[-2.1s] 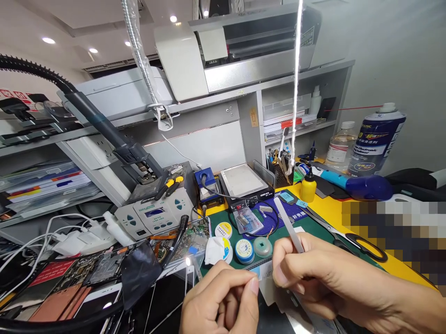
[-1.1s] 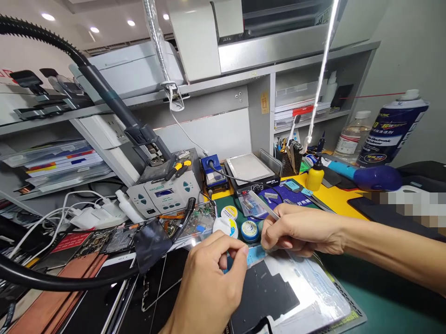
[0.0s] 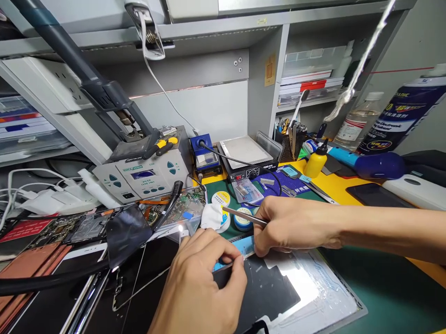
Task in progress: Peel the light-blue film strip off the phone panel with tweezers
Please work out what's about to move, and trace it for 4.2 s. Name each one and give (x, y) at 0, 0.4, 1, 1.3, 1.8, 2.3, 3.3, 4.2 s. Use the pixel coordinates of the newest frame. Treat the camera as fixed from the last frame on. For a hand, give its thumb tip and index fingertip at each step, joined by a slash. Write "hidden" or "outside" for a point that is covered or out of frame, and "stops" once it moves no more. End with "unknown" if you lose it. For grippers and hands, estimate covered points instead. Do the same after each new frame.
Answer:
metal tweezers: (256, 221) (254, 221) (251, 222) (251, 224) (250, 224) (246, 225) (249, 230) (248, 232)
right hand: (259, 254)/(271, 253) (260, 255)/(268, 250) (262, 256)/(267, 251) (261, 254)/(266, 251) (260, 254)/(264, 251) (255, 258)/(271, 256) (244, 263)/(262, 271) (261, 254)/(271, 265)

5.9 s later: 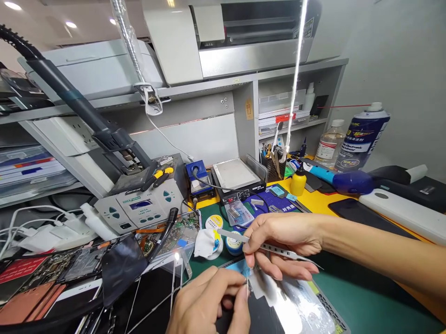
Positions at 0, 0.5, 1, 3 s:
metal tweezers: (268, 247) (251, 245) (240, 254) (239, 258)
light-blue film strip: (242, 268) (236, 273) (228, 276) (229, 273)
right hand: (237, 262)/(242, 273) (233, 263)/(244, 271) (243, 276)/(251, 281) (251, 276)/(260, 286)

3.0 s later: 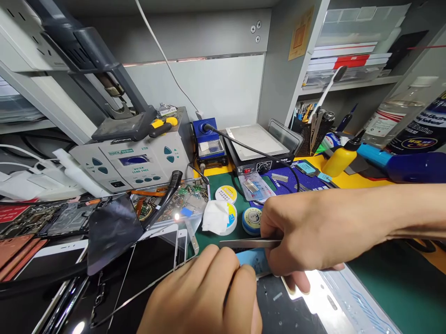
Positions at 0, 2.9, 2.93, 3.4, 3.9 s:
light-blue film strip: (254, 262) hidden hidden (258, 270) (259, 261)

